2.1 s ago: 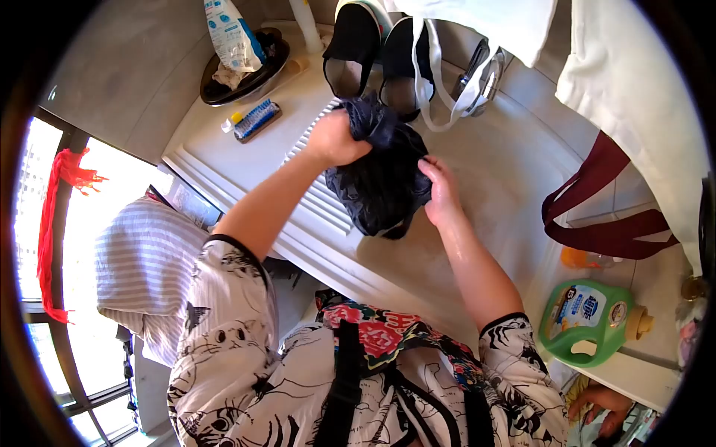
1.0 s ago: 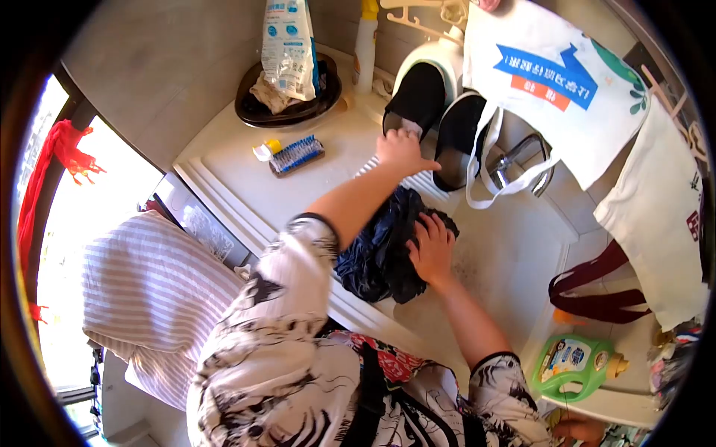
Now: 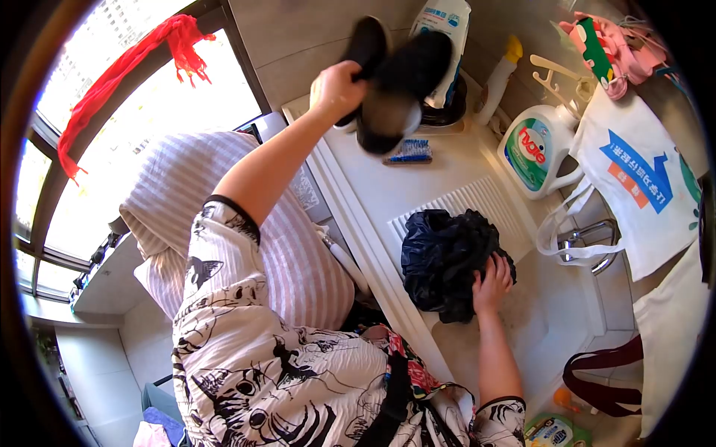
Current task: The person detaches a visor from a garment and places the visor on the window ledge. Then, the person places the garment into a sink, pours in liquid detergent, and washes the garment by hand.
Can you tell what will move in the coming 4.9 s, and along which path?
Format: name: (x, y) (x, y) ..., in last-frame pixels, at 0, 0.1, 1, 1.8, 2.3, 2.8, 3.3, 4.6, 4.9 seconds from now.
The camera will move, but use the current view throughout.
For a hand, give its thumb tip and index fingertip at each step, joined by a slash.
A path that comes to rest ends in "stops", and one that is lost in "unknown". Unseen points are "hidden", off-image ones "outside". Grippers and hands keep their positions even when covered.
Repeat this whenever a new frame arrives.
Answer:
dark navy garment: (450, 263) (451, 262) (449, 261) (452, 262) (456, 270) (468, 256) (489, 237) (484, 334) (515, 359)
black slip-on shoe: (362, 61) (324, 53) (290, 76) (283, 106) stops
black slip-on shoe: (403, 89) (380, 62) (350, 70) (353, 63) (352, 70) stops
left hand: (366, 78)/(356, 68) (353, 71)/(344, 67) (334, 80)/(328, 79) (369, 89)/(365, 84) (463, 251)/(489, 216) (449, 270)/(486, 248) (491, 240)/(505, 224) (524, 284)/(530, 272) (495, 347)/(515, 325)
right hand: (476, 269)/(489, 254) (477, 269)/(489, 254) (476, 271)/(489, 256) (474, 269)/(487, 255) (479, 266)/(491, 254) (463, 281)/(487, 255) (497, 252)/(511, 236) (525, 398)/(531, 387) (561, 387)/(568, 375)

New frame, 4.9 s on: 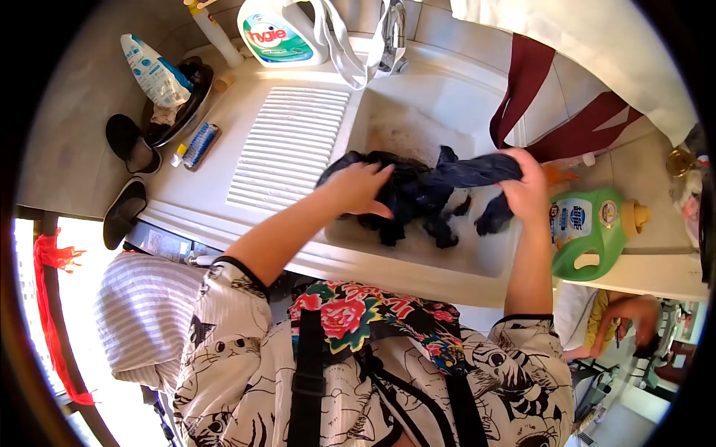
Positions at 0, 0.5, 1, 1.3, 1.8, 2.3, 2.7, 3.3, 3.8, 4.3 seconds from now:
dark navy garment: (416, 196) (414, 199) (399, 175) (388, 163) (353, 180) (314, 164) (320, 144) (323, 152) (335, 153) (357, 162)
left hand: (390, 203)/(391, 167) (399, 194)/(391, 179) (359, 141)/(363, 124) (365, 129)/(369, 110) (280, 113)/(284, 123) (249, 159)/(237, 147) (287, 120)/(283, 105) (299, 136)/(294, 118) (306, 156)/(304, 132) (326, 164)/(335, 143)
right hand: (501, 175)/(493, 157) (456, 197)/(462, 186) (456, 157)/(455, 161) (407, 88)/(409, 97) (355, 159)/(360, 141) (312, 155)/(308, 128) (291, 114)/(289, 101) (303, 129)/(300, 112) (314, 149)/(309, 128) (338, 168)/(337, 142)

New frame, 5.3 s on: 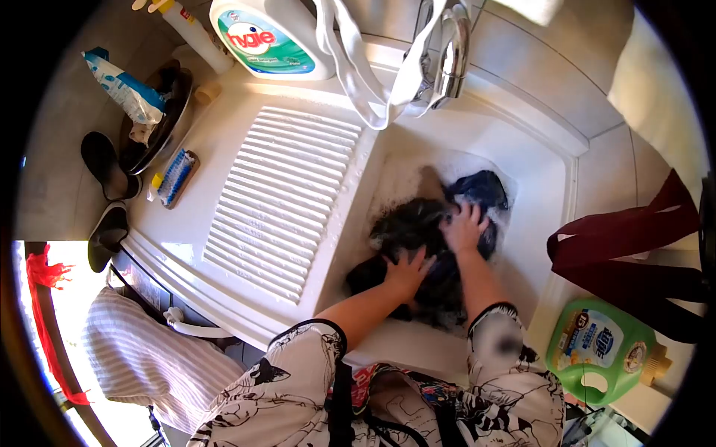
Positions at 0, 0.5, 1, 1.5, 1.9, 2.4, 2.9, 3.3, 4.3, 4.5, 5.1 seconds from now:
dark navy garment: (431, 246) (436, 267) (455, 292) (427, 250) (420, 245) (426, 234) (429, 250) (436, 229) (424, 254) (428, 232) (433, 241)
left hand: (411, 305)/(428, 263) (388, 276)/(410, 242) (392, 290)/(407, 268) (413, 310)/(428, 269) (418, 292)/(424, 263) (412, 287)/(431, 264) (419, 282)/(436, 264) (409, 287)/(430, 272) (443, 218)/(441, 212) (430, 258)/(436, 234) (418, 299)/(422, 260)
right hand: (443, 221)/(453, 205) (498, 238)/(489, 229) (566, 264)/(553, 246) (442, 216)/(462, 197) (458, 208)/(472, 188) (438, 210)/(454, 200) (436, 262)/(446, 229) (457, 195)/(470, 186) (442, 279)/(451, 276) (450, 254)/(454, 245) (465, 187)/(480, 183)

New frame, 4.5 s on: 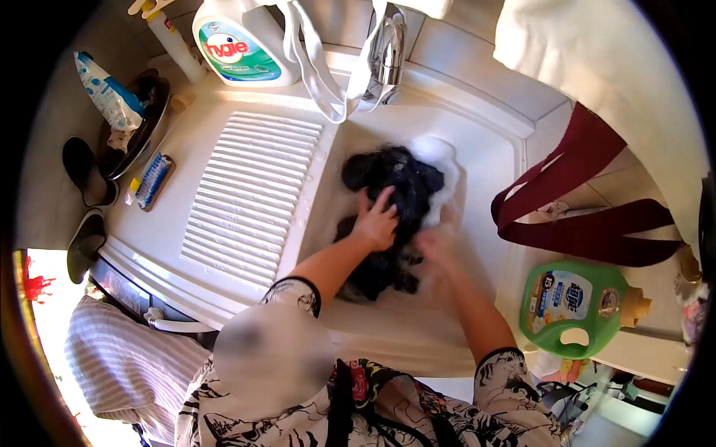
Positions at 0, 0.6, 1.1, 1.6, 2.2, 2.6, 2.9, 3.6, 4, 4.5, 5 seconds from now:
dark navy garment: (389, 218) (395, 229) (392, 243) (387, 246) (393, 232) (395, 241) (403, 229) (395, 242) (417, 219) (391, 238) (401, 225)
left hand: (393, 242)/(396, 220) (387, 282)/(386, 246) (379, 277)/(385, 250) (386, 268)/(383, 248) (383, 273)/(391, 242) (380, 279)/(383, 256) (386, 267)/(394, 236) (389, 197)/(414, 189) (401, 190)/(396, 191) (405, 244)/(415, 224) (355, 256)/(362, 237)
right hand: (413, 239)/(416, 232) (421, 178)/(436, 173) (393, 227)/(405, 211) (409, 214)/(416, 191) (417, 171)/(430, 168) (392, 245)/(395, 226) (416, 191)/(418, 181) (399, 219)/(408, 201) (426, 204)/(440, 186) (406, 233)/(391, 238) (446, 218)/(443, 214)

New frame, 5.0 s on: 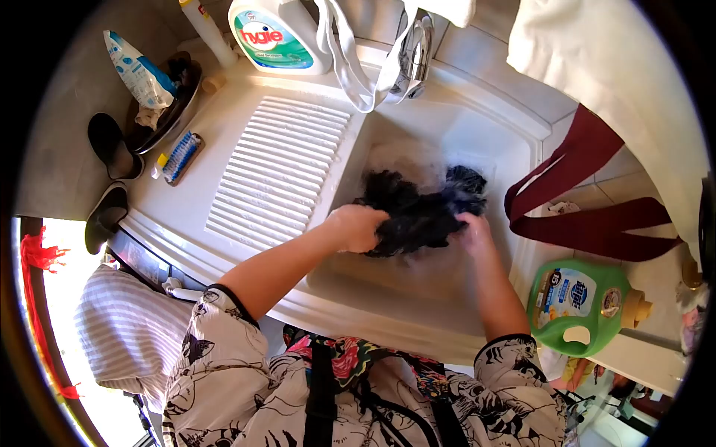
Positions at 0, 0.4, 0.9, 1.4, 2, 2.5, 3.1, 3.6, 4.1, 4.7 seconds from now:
dark navy garment: (420, 212) (403, 213) (402, 220) (397, 210) (399, 226) (411, 210) (380, 160) (303, 159) (310, 152) (306, 153)
left hand: (375, 237)/(382, 220) (392, 252)/(394, 208) (390, 263)/(392, 218) (385, 262)/(392, 238) (380, 258)/(381, 235) (385, 216)/(387, 202) (378, 125)/(407, 85) (288, 154)/(309, 115) (293, 160)/(305, 136) (291, 158)/(299, 134)
right hand: (462, 210)/(460, 206) (401, 196)/(429, 175) (420, 172)/(421, 162) (386, 193)/(392, 169) (415, 267)/(419, 245) (434, 214)/(450, 191) (414, 111)/(384, 82) (325, 137)/(309, 128) (388, 192)/(399, 177) (407, 220)/(413, 203)

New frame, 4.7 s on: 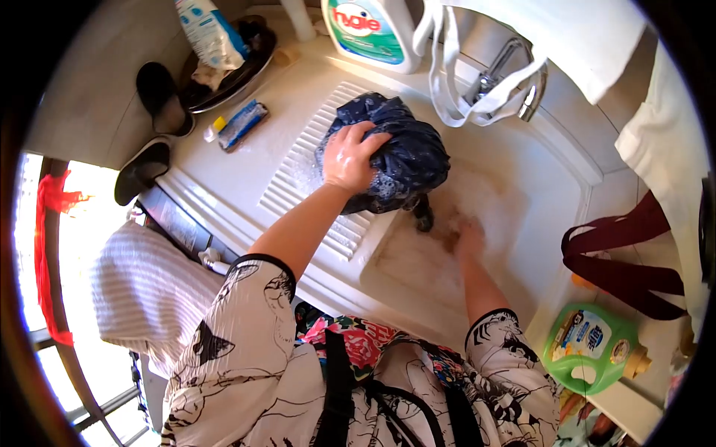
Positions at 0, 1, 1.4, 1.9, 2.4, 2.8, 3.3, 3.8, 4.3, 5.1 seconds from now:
round metal drain stopper: (456, 227) (463, 231) (451, 237) (433, 232) stops
right hand: (455, 233)/(464, 218) (465, 229)/(470, 225) (446, 239)/(459, 219) (432, 252)/(439, 232) (431, 260)/(437, 234) stops

